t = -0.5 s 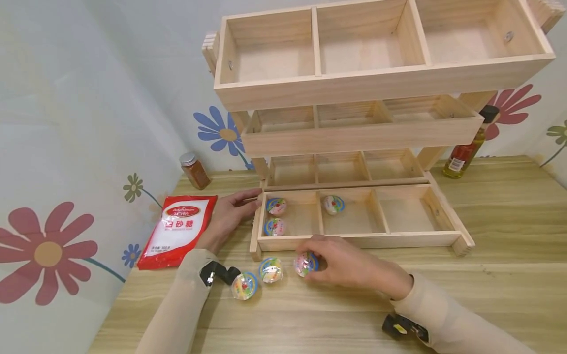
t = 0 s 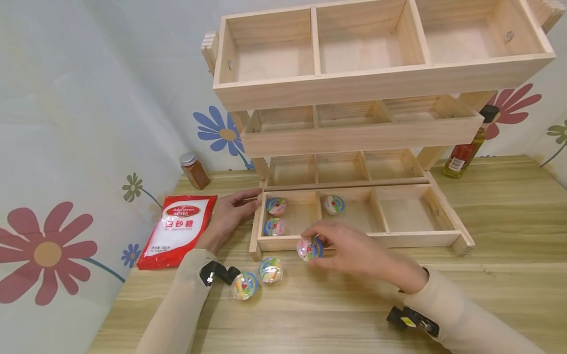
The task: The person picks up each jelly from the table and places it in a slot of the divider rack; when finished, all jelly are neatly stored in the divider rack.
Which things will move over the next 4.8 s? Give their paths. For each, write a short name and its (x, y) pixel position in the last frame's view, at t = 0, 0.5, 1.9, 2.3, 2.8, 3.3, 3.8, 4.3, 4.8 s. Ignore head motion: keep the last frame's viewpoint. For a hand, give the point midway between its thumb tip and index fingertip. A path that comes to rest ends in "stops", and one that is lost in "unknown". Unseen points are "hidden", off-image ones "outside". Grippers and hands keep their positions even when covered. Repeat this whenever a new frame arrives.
pink jelly cup: (310, 249) (325, 224) (338, 216) (336, 219) (336, 222) stops
right hand: (300, 250) (316, 226) (327, 217) (327, 220) (327, 221) (328, 221) (327, 222) (333, 215) (314, 221)

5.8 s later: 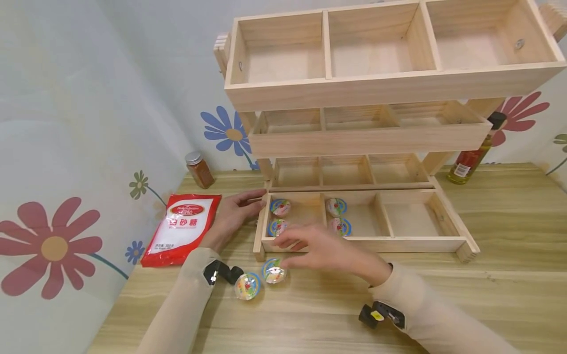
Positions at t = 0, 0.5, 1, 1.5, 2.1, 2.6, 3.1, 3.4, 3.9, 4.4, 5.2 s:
yellow jelly cup: (274, 271) (274, 271) (275, 272) (273, 272) (278, 269) (297, 253) (330, 229) (352, 216) (378, 202) (389, 196) (395, 200)
right hand: (272, 255) (268, 263) (267, 269) (266, 269) (271, 267) (290, 251) (322, 229) (344, 215) (368, 201) (380, 195) (386, 198)

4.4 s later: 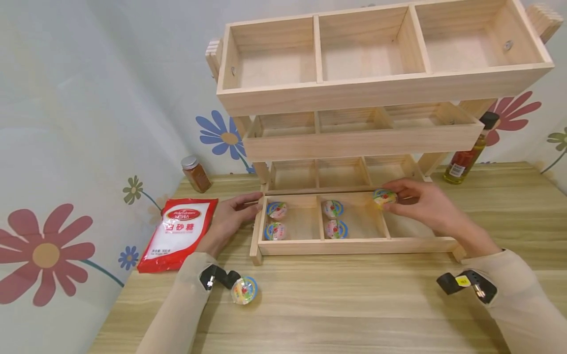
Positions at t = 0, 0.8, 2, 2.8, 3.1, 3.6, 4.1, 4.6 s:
right hand: (375, 197) (382, 199) (379, 204) (382, 204) (387, 199) (373, 203) (336, 224) (296, 249)

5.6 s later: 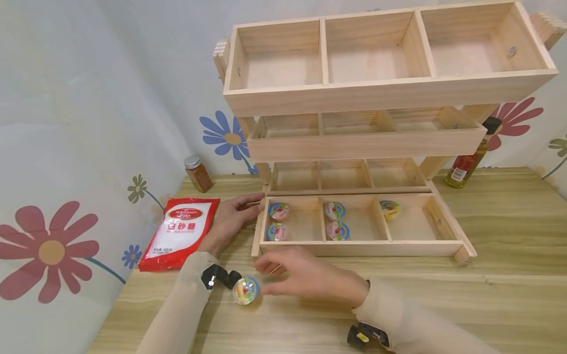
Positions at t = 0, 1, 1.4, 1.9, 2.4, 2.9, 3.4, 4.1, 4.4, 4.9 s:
yellow jelly cup: (246, 290) (246, 291) (245, 291) (244, 292) (248, 291) (259, 282) (282, 266) (319, 242) (340, 230) (372, 215)
right hand: (253, 276) (243, 289) (241, 289) (240, 290) (243, 290) (255, 280) (276, 264) (312, 242) (333, 229) (364, 214)

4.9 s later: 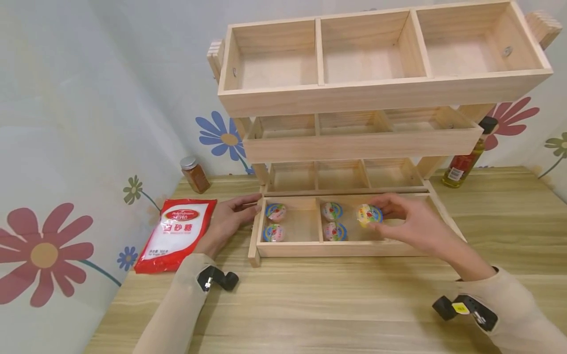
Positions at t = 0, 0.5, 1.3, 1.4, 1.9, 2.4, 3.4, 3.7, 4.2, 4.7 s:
yellow jelly cup: (369, 215) (391, 213) (400, 220) (400, 222) (398, 228) stops
right hand: (361, 214) (384, 211) (391, 217) (391, 219) (391, 224) stops

